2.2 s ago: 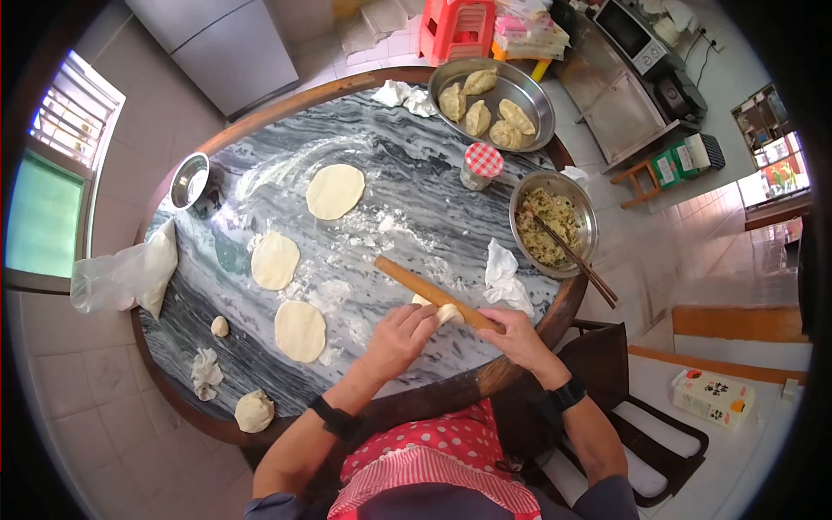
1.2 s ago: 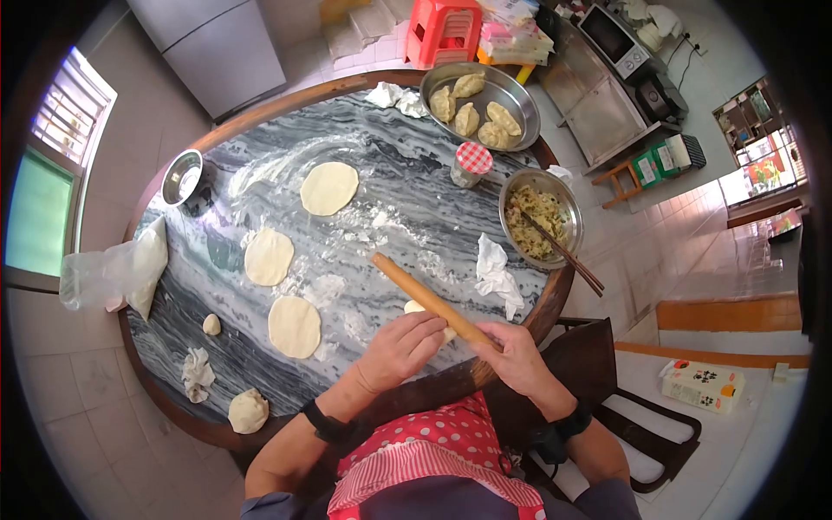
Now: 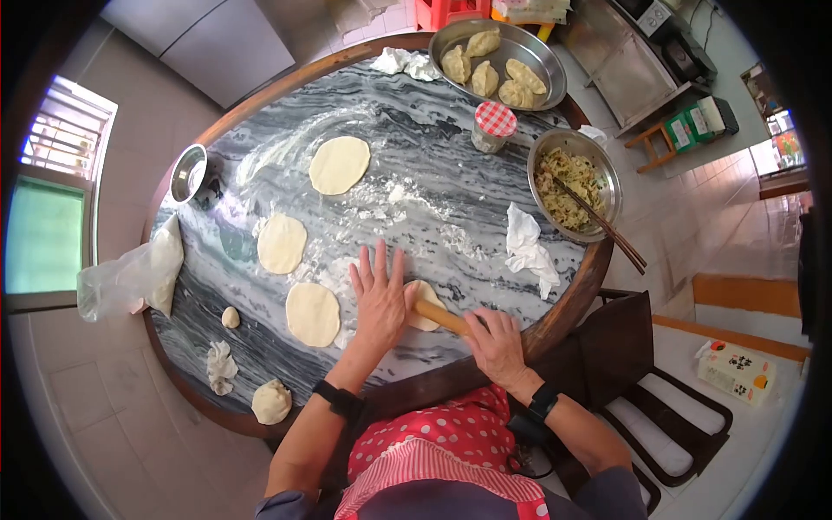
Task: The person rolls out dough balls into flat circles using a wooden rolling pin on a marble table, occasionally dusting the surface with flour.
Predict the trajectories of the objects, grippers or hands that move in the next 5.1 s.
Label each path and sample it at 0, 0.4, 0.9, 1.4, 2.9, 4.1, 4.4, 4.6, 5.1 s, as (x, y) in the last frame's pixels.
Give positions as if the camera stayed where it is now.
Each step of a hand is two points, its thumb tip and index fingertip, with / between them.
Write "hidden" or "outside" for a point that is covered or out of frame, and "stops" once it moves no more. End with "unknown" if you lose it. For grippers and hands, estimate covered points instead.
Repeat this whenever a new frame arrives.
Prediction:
wooden rolling pin: (432, 312) (439, 295) (445, 279) (510, 273) (522, 292) (454, 259) (447, 249) (446, 242) (503, 250)
flat round dough wrapper: (419, 305) (425, 304) (423, 301) (425, 302) (442, 257) (430, 280) stops
left hand: (412, 285)/(397, 251) (434, 253)/(422, 218) (413, 292)/(400, 276) (418, 293)/(415, 280) (439, 265)/(431, 258) (445, 204)/(432, 172) (397, 196)/(393, 177) (400, 250)/(395, 237) (445, 259)/(438, 253)
right hand: (470, 341)/(469, 314) (471, 321)/(474, 291) (480, 313)/(486, 294) (513, 327)/(516, 323) (532, 339)/(539, 325) (492, 259)/(497, 221) (484, 281)/(485, 243) (484, 275)/(485, 247) (521, 302)/(526, 282)

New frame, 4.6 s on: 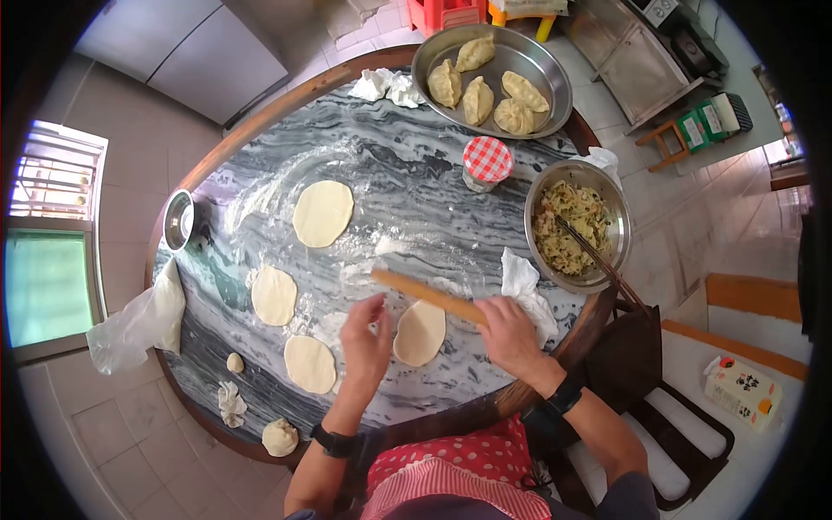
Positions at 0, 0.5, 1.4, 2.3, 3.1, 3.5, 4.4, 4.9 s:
wooden rolling pin: (435, 298) (496, 306) (413, 377) (431, 337) (481, 292) (504, 322) (515, 335) (517, 333)
flat round dough wrapper: (419, 333) (421, 336) (420, 367) (417, 359) (426, 354) (429, 356) (432, 373) (361, 295)
left hand: (387, 311)/(381, 297) (434, 316)/(426, 312) (363, 365)/(345, 342) (374, 288)/(350, 261) (424, 346)/(415, 330) (423, 343)/(416, 337) (433, 379)/(443, 368) (367, 299)/(365, 279)
right hand: (476, 331)/(477, 303) (512, 360)/(519, 339) (471, 388)/(458, 372) (456, 293)/(451, 259) (504, 345)/(509, 325) (518, 377)/(523, 359) (524, 388)/(528, 372) (528, 388)/(532, 372)

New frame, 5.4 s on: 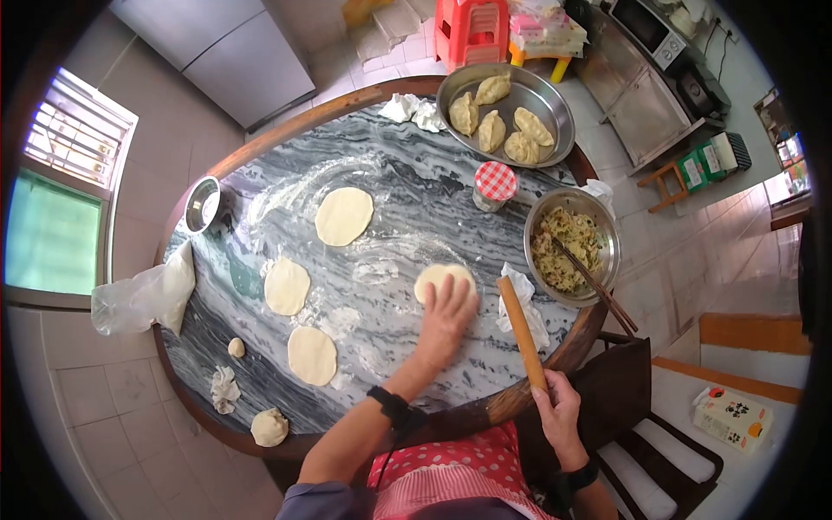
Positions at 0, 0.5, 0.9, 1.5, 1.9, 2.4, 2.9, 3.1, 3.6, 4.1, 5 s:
wooden rolling pin: (524, 338) (518, 336) (433, 345) (461, 323) (445, 314) (497, 305) (516, 324) (521, 328) (458, 326) (466, 300) (498, 304)
flat round dough wrapper: (443, 285) (461, 338) (436, 345) (444, 341) (441, 342) (445, 339) (462, 366) (464, 335) (449, 312) stops
left hand: (460, 319)/(475, 293) (450, 333)/(456, 318) (405, 345)/(388, 313) (449, 288)/(436, 253) (402, 283)/(393, 260) (442, 321)/(444, 302) (452, 357)/(454, 341) (446, 328)/(450, 315) (432, 311)/(412, 279) (444, 263)/(422, 228) (430, 295)/(425, 285)
right hand: (535, 389)/(538, 376) (528, 392)/(533, 376) (474, 372)/(473, 351) (491, 321)/(496, 293) (484, 343)/(488, 321) (518, 353)/(525, 336) (526, 378)/(533, 364) (531, 379)/(539, 364) (495, 351)/(495, 325) (495, 312)/(500, 285) (521, 356)/(530, 336)

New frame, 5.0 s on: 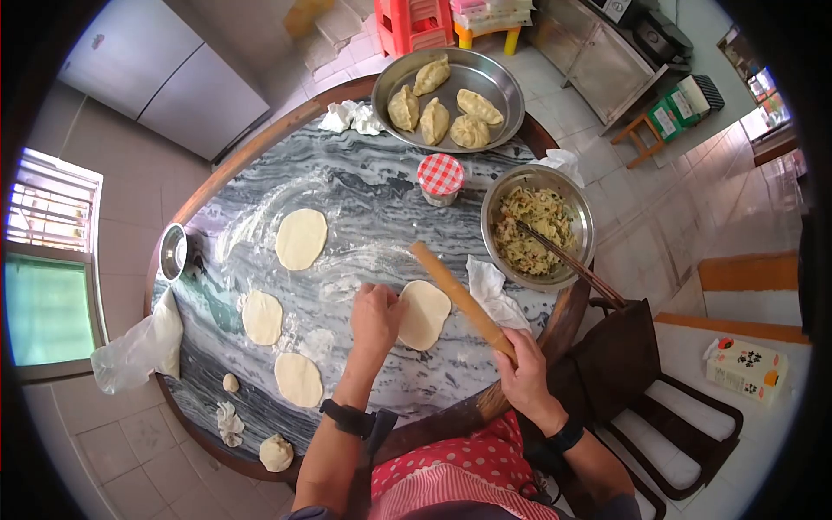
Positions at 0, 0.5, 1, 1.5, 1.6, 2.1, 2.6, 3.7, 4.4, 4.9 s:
wooden rolling pin: (464, 303) (491, 314) (462, 328) (432, 351) (434, 346) (456, 333) (468, 298) (514, 313) (454, 331) (377, 379)
flat round dough wrapper: (421, 315) (423, 316) (421, 344) (419, 343) (420, 342) (426, 343) (424, 338) (465, 372) (332, 324) (367, 364)
left hand: (397, 303)/(390, 294) (415, 305)/(404, 302) (409, 363)/(398, 339) (413, 338)/(402, 302) (421, 331)/(409, 294) (439, 291)/(429, 253) (413, 318)/(406, 303) (448, 358)/(458, 351) (324, 348)/(326, 342) (368, 407)/(372, 405)
right hand: (497, 352)/(503, 330) (513, 366)/(519, 347) (499, 374)/(503, 353) (463, 383)/(462, 356) (464, 376)/(466, 348) (481, 343)/(487, 316) (499, 348)/(505, 328) (530, 374)/(534, 358) (486, 383)/(487, 367) (432, 401)/(417, 383)

